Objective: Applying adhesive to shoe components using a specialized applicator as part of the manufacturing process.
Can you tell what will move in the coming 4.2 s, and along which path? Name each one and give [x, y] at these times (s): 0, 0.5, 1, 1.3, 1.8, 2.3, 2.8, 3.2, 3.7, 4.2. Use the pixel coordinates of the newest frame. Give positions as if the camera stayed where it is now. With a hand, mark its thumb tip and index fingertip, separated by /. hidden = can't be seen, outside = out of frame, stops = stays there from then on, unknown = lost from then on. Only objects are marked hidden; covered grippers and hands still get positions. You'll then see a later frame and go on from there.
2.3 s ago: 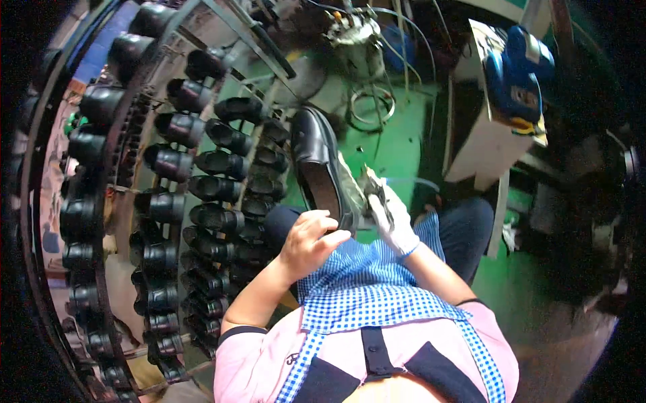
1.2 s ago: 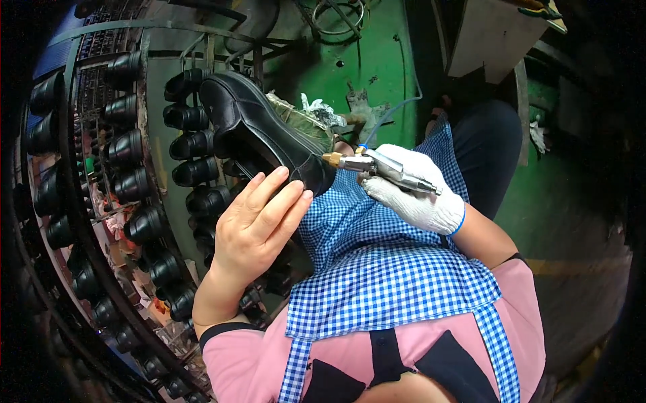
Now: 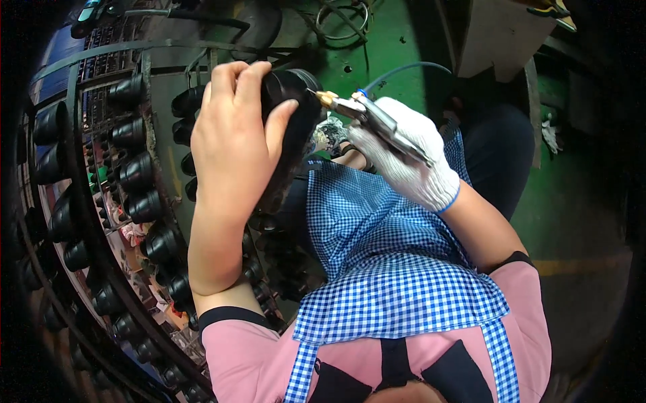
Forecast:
black leather shoe: [288, 126] [256, 150] [253, 154] [253, 164] [261, 172] [272, 162] [303, 128] [268, 147] [260, 159] [258, 158]
metal adhesive applicator gun: [373, 119] [318, 121] [331, 171] [345, 183] [376, 209] [400, 204] [389, 151] [344, 114] [328, 160] [330, 196]
tape-wrapped swivel shoe stand: hidden [295, 163] [298, 155] [287, 129] [283, 133] [277, 130] [285, 153] [292, 173] [296, 163] [294, 156]
left hand: [285, 104]/[266, 69] [244, 77]/[210, 66] [232, 216]/[214, 192] [264, 239]/[244, 210] [288, 236]/[288, 208] [304, 208]/[317, 167] [309, 141]/[297, 95] [276, 88]/[249, 71] [253, 79]/[222, 81] [250, 74]/[218, 76]
right hand: [349, 139]/[353, 123] [300, 139]/[305, 121] [312, 187]/[318, 167] [332, 196]/[338, 183] [362, 228]/[370, 210] [388, 222]/[395, 200] [368, 167]/[374, 146] [323, 127]/[326, 108] [310, 171]/[312, 152] [322, 207]/[325, 194]

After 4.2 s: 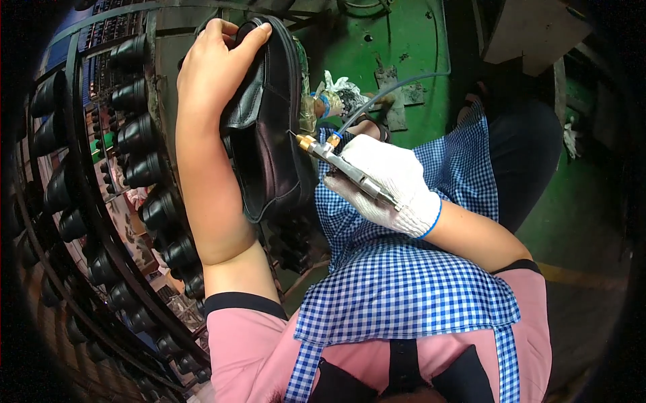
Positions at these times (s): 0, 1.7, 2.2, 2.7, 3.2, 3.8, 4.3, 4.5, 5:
black leather shoe: hidden hidden hidden [80, 70] [279, 101] [275, 109] [276, 111] [277, 112] [320, 99]
metal adhesive applicator gun: [345, 168] [360, 134] [356, 129] [355, 116] [363, 121] [402, 171] [403, 176] [410, 179] [415, 122]
tape-wrapped swivel shoe stand: [307, 121] [306, 106] [306, 106] [306, 106] [335, 112] [322, 95] [318, 96] [318, 93] [315, 106]
right hand: [334, 179]/[339, 165] [347, 143]/[350, 85] [345, 134]/[345, 102] [344, 142]/[350, 83] [358, 129]/[363, 115] [385, 189]/[383, 177] [383, 194]/[388, 180] [385, 201]/[395, 186] [386, 139]/[394, 125]

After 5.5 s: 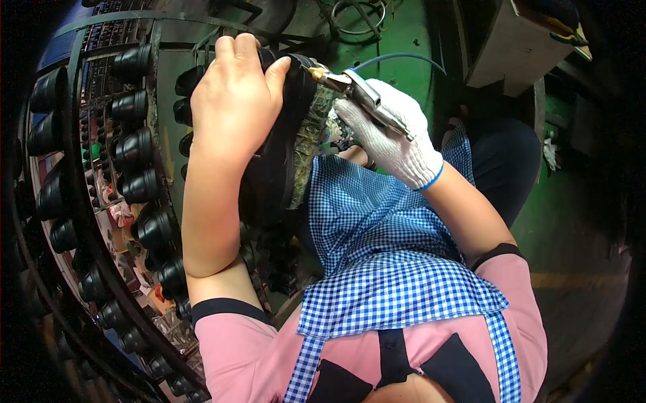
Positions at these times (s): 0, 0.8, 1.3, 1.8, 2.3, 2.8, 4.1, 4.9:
black leather shoe: [278, 136] [267, 153] [275, 158] [291, 150] [296, 125] [273, 136] [268, 136] [326, 137]
metal adhesive applicator gun: [360, 98] [350, 174] [391, 214] [427, 203] [387, 123] [357, 126] [389, 147] [437, 153]
tape-wrapped swivel shoe stand: [309, 141] [302, 121] [298, 124] [295, 116] [300, 144] [305, 166] [307, 157] hidden
left hand: [283, 61]/[250, 51] [256, 221]/[234, 191] [298, 233]/[297, 207] [332, 194]/[353, 149] [318, 82]/[293, 43] [291, 56]/[250, 45] [274, 53]/[232, 45] [330, 163]/[335, 104]
right hand: [334, 111]/[344, 102] [331, 193]/[333, 171] [376, 232]/[386, 218] [406, 220]/[416, 206] [362, 136]/[370, 122] [338, 142]/[344, 124] [367, 158]/[370, 142] [423, 161]/[408, 148]

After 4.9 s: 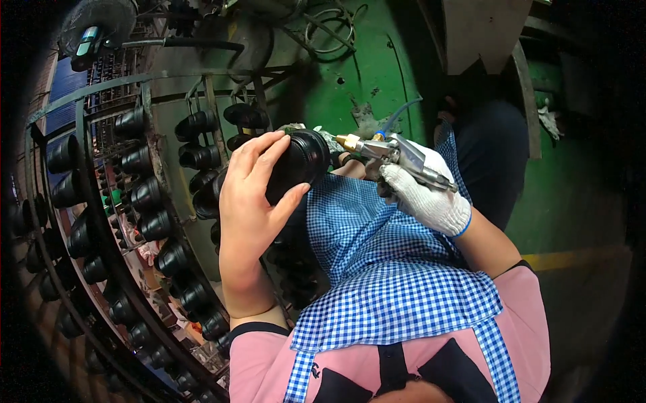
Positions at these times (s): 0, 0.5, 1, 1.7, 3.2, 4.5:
black leather shoe: [293, 163] [291, 157] [291, 157] [267, 158] [276, 183] [268, 185]
metal adhesive applicator gun: [394, 156] [385, 159] [381, 159] [381, 148] [343, 138] [318, 130]
left hand: [296, 186]/[285, 136] [294, 177]/[280, 128] [297, 175]/[281, 128] [240, 235]/[225, 217] [305, 259]/[299, 257] [299, 262]/[285, 259]
right hand: [378, 167]/[367, 158] [364, 174]/[358, 162] [361, 177]/[358, 164] [368, 162]/[363, 148] [330, 152]/[318, 134] [306, 147]/[300, 131]

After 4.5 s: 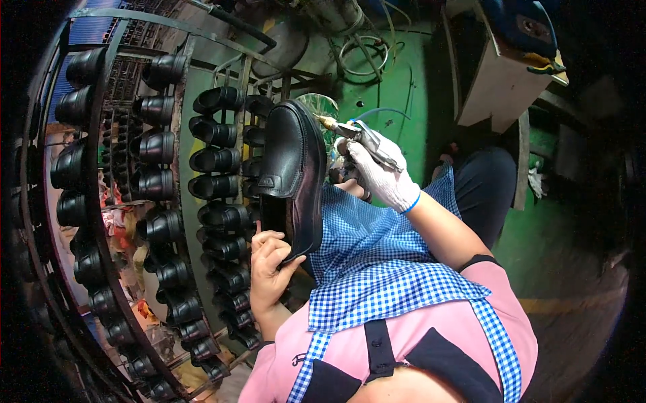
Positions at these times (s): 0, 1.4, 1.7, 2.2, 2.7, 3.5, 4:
metal adhesive applicator gun: [361, 138] [382, 120] [358, 151] [361, 131] [359, 140] [365, 139] [365, 127]
left hand: [305, 259]/[293, 253] [305, 261]/[293, 255] [304, 261]/[292, 254] [305, 260]/[293, 254] [305, 263]/[293, 256] [304, 264]/[292, 257] [289, 258]/[278, 249]
right hand: [349, 150]/[343, 134] [353, 141]/[366, 101] [341, 159]/[348, 138] [349, 141]/[353, 126] [344, 149]/[345, 142] [345, 147]/[344, 139] [345, 137]/[349, 116]

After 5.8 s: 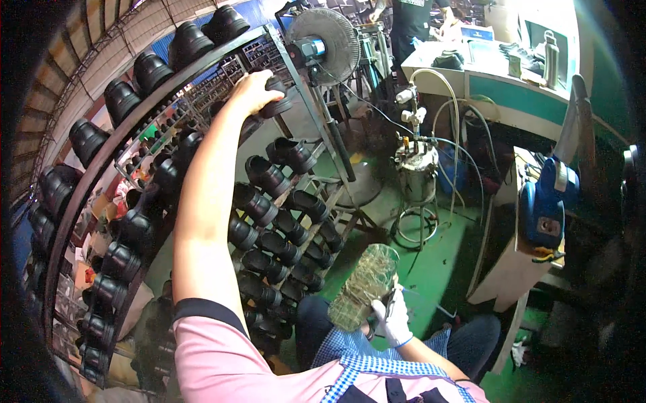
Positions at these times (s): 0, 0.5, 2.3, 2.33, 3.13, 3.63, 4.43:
black leather shoe: [271, 98] [362, 275] [373, 290] [373, 290] [408, 288] [374, 279] [348, 276]
metal adhesive applicator gun: [390, 300] [394, 295] [410, 345] [411, 345] [429, 318] [416, 282] [388, 311]
tape-wrapped swivel shoe stand: [363, 287] [363, 287] [380, 270] [380, 270] [377, 279] [374, 284] [371, 270]
left hand: [282, 98]/[272, 82] [347, 319]/[342, 305] [356, 333]/[374, 327] [357, 333]/[375, 327] [397, 290]/[413, 270] [396, 244]/[389, 225] [326, 275]/[318, 250]
right hand: [372, 305]/[397, 279] [374, 302]/[401, 275] [396, 350]/[399, 347] [398, 351]/[399, 347] [414, 320]/[418, 315] [403, 283]/[404, 287] [374, 316]/[380, 306]

